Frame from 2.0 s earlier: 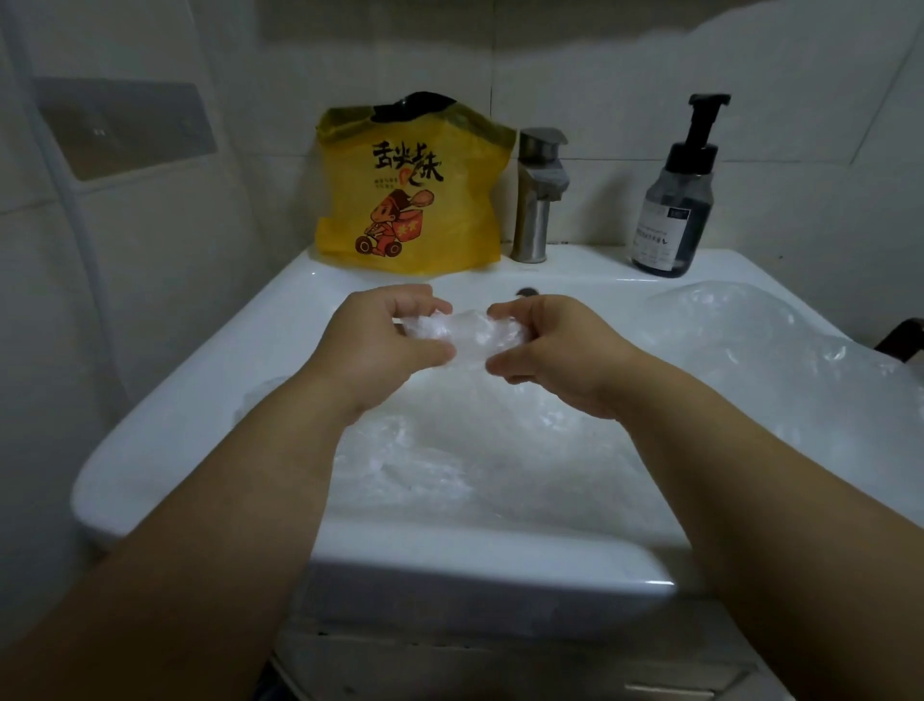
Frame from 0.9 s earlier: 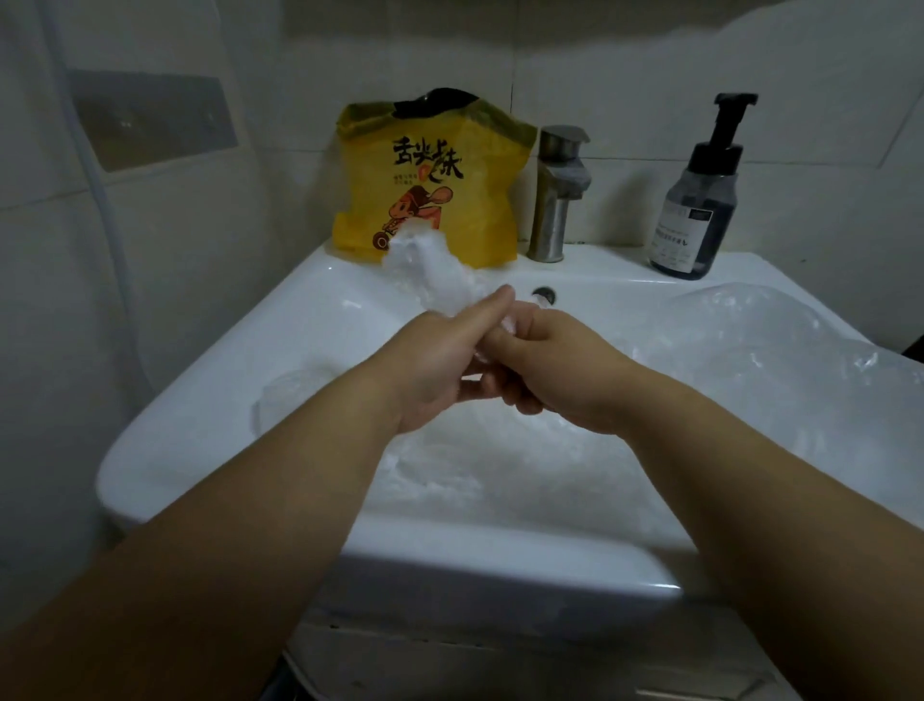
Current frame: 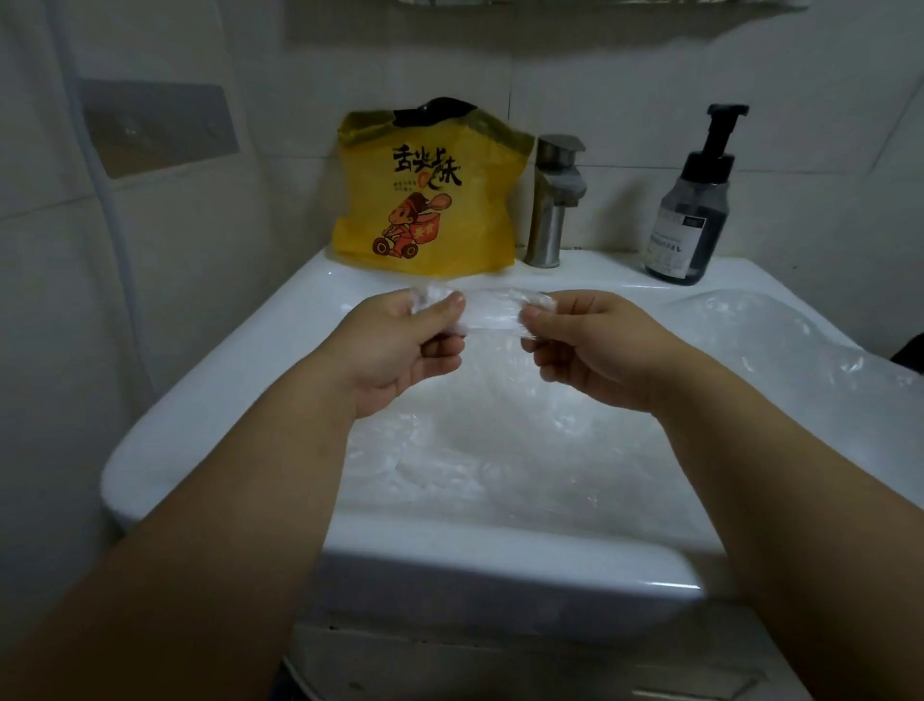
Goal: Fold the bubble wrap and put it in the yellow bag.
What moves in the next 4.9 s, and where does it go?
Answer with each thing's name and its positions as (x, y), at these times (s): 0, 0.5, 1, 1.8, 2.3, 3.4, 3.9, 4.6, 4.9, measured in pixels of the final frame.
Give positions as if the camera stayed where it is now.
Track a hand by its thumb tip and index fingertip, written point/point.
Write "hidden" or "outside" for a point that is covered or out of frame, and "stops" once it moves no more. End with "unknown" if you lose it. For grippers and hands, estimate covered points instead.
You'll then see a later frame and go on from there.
clear plastic wrap: (485, 311) (493, 318) (480, 306) (418, 302) (425, 321) (462, 163) (494, 39) hidden hidden
left hand: (462, 295)/(462, 310) (460, 312)/(480, 307) (466, 298)/(461, 282) (405, 222)/(463, 250) (379, 231)/(397, 270) (360, 169)/(357, 192) (398, 77)/(404, 91) (429, 184)/(432, 201) (488, 302)/(489, 307)
right hand: (515, 311)/(506, 326) (541, 314)/(513, 313) (511, 328)/(502, 320) (447, 337)/(449, 365) (453, 343)/(451, 367) (508, 142)/(505, 177) (531, 19)/(523, 39) (490, 108)/(474, 120) (513, 339)/(537, 312)

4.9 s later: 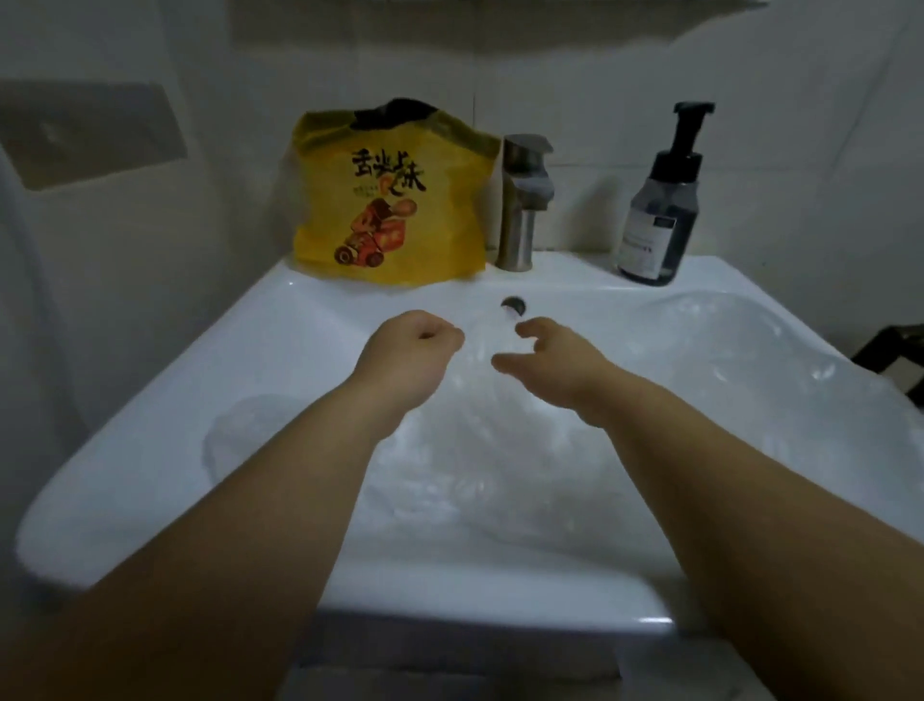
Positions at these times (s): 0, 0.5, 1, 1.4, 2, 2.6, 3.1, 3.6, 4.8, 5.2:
clear plastic wrap: hidden (492, 324) (462, 319) (423, 318) (489, 250) (450, 268) (508, 307) (509, 315) (448, 294) (507, 350)
left hand: (456, 317)/(458, 322) (480, 288)/(459, 297) (404, 289)/(406, 287) (385, 286)/(390, 293) (435, 301)/(443, 309) (393, 274)/(402, 268) (475, 301)/(477, 303) (510, 298)/(486, 295) (373, 268)/(414, 242) (388, 258)/(402, 271)
right hand: (485, 354)/(510, 323) (511, 302)/(501, 309) (530, 258)/(516, 282) (481, 281)/(482, 305) (499, 286)/(484, 294) (491, 322)/(478, 322) (534, 263)/(494, 262) (552, 295)/(540, 299) (523, 265)/(499, 260) (531, 254)/(517, 254)

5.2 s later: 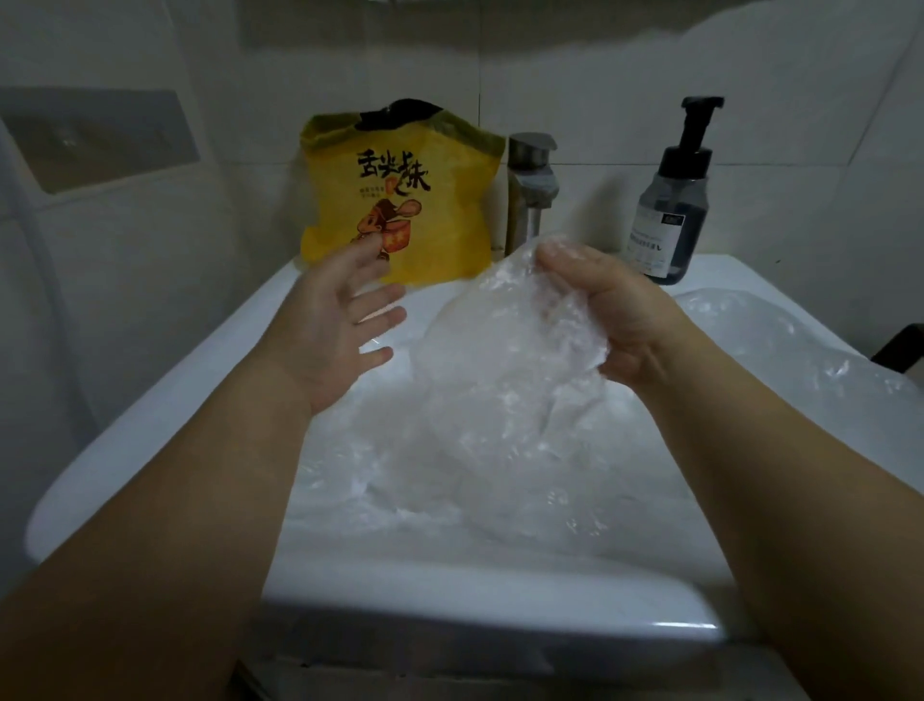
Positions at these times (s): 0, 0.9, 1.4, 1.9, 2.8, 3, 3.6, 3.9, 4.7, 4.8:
clear plastic wrap: (508, 344) (461, 294) (458, 299) (471, 307) (475, 296) (484, 294) (486, 290) (503, 280) (517, 316) (506, 327)
left hand: (389, 251)/(404, 266) (417, 241)/(413, 247) (414, 275)/(397, 273) (406, 291)/(422, 272) (414, 270)/(404, 271) (406, 276)/(395, 282) (481, 355)/(473, 338) (488, 338)/(487, 333) (493, 416)/(497, 410) (517, 354)/(514, 361)
right hand: (533, 246)/(519, 246) (514, 277)/(517, 265) (504, 290)/(542, 254) (539, 257)/(560, 218) (544, 262)/(532, 250) (557, 244)/(549, 249) (500, 253)/(476, 274) (498, 266)/(486, 259) (536, 234)/(506, 249) (519, 243)/(487, 262)

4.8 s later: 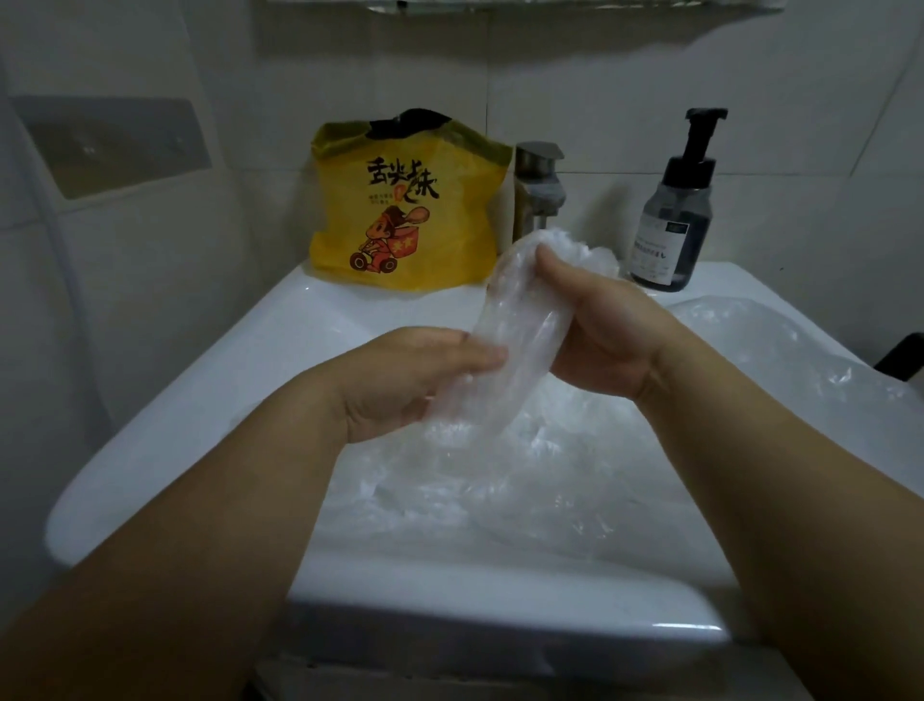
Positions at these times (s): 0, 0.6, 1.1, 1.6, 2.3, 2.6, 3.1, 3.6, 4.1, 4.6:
clear plastic wrap: (513, 332) (449, 358) (424, 309) (467, 310) (453, 300) (482, 303) (494, 324) (477, 334) (471, 323) (474, 320)
left hand: (524, 359)/(520, 365) (465, 321)/(475, 323) (443, 325)/(447, 314) (459, 349)/(488, 300) (429, 283)/(435, 281) (445, 307)/(448, 294) (449, 331)/(464, 322) (464, 343)/(449, 329) (453, 333)/(458, 309) (454, 310)/(455, 316)
right hand: (526, 250)/(495, 269) (470, 325)/(460, 310) (438, 328)/(429, 330) (455, 303)/(469, 327) (458, 314)/(448, 304) (495, 311)/(475, 285) (534, 282)/(506, 303) (487, 355)/(475, 311) (493, 329)/(487, 281) (487, 308)/(484, 297)

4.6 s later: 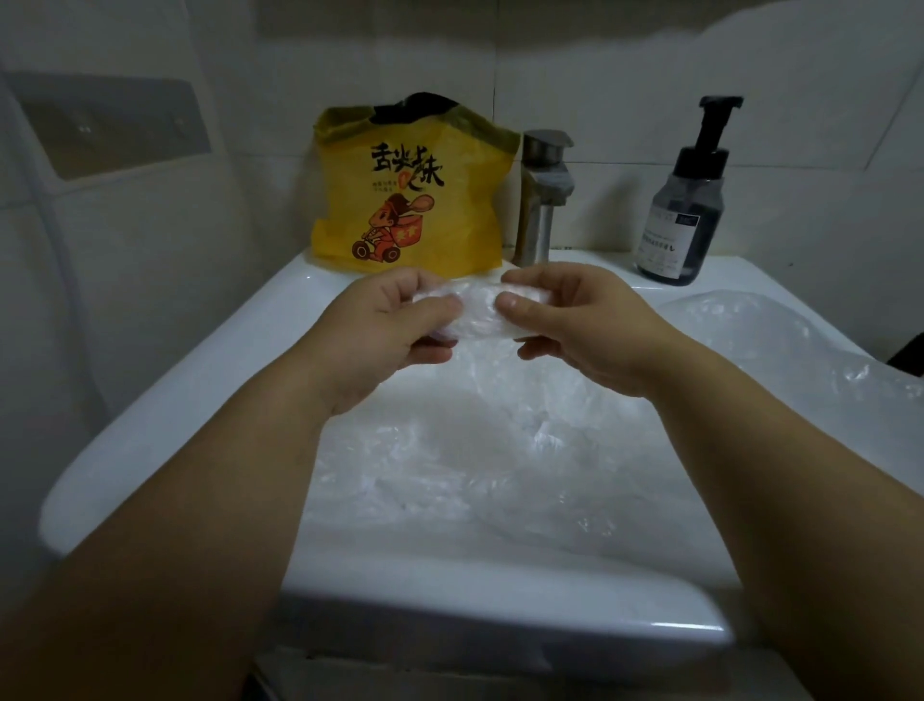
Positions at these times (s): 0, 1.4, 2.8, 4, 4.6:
clear plastic wrap: (479, 311) (430, 292) (477, 296) (426, 296) (457, 293)
left hand: (459, 301)/(460, 307) (408, 240)/(442, 264) (448, 296)/(448, 265) (390, 221)/(437, 276) (415, 256)/(427, 283)
right hand: (494, 299)/(490, 287) (466, 317)/(465, 332) (507, 313)/(502, 286) (456, 327)/(450, 339) (498, 301)/(491, 324)

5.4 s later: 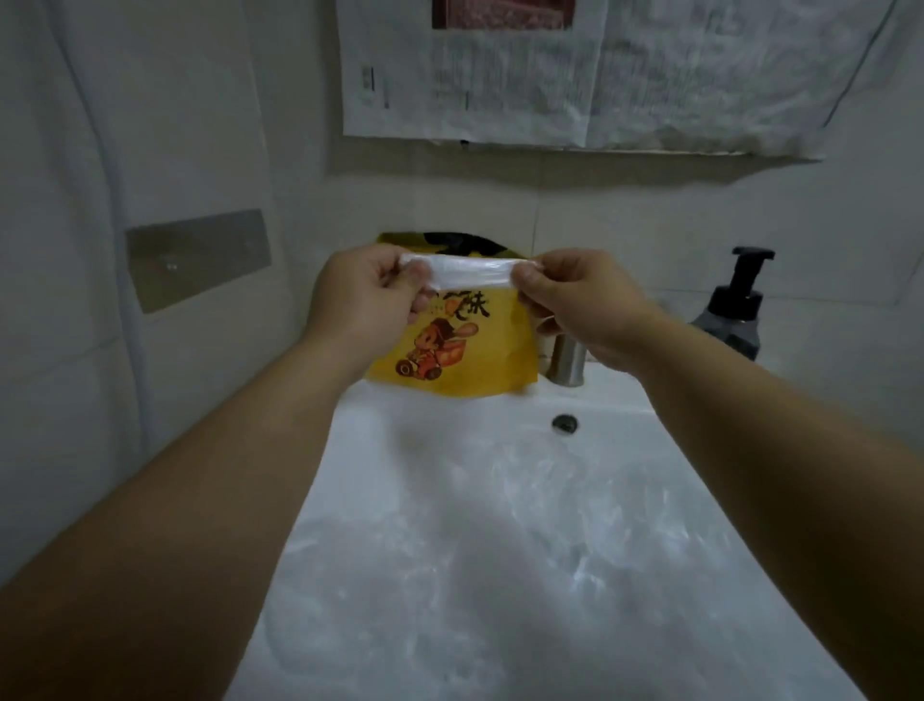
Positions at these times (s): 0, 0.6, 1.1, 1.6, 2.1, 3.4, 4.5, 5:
clear plastic wrap: (466, 272) (502, 229) hidden hidden hidden hidden hidden hidden
clear plastic wrap: hidden hidden hidden hidden hidden (559, 450) (550, 520) (518, 538)
yellow printed bag: (455, 318) (457, 315) (458, 313) (457, 311) (459, 312) (471, 345) stops
left hand: (418, 257)/(434, 273) (447, 247)/(442, 214) (435, 246)/(444, 241) (412, 240)/(424, 230) (425, 253)/(418, 229) (516, 426)/(449, 382) (553, 511)/(530, 526) (519, 459)/(509, 475)
right hand: (514, 258)/(506, 284) (519, 209)/(515, 214) (492, 212)/(491, 234) (518, 264)/(510, 267) (514, 229)/(522, 241) (584, 453)/(579, 445) (557, 440)/(544, 448) (503, 493)/(514, 475)

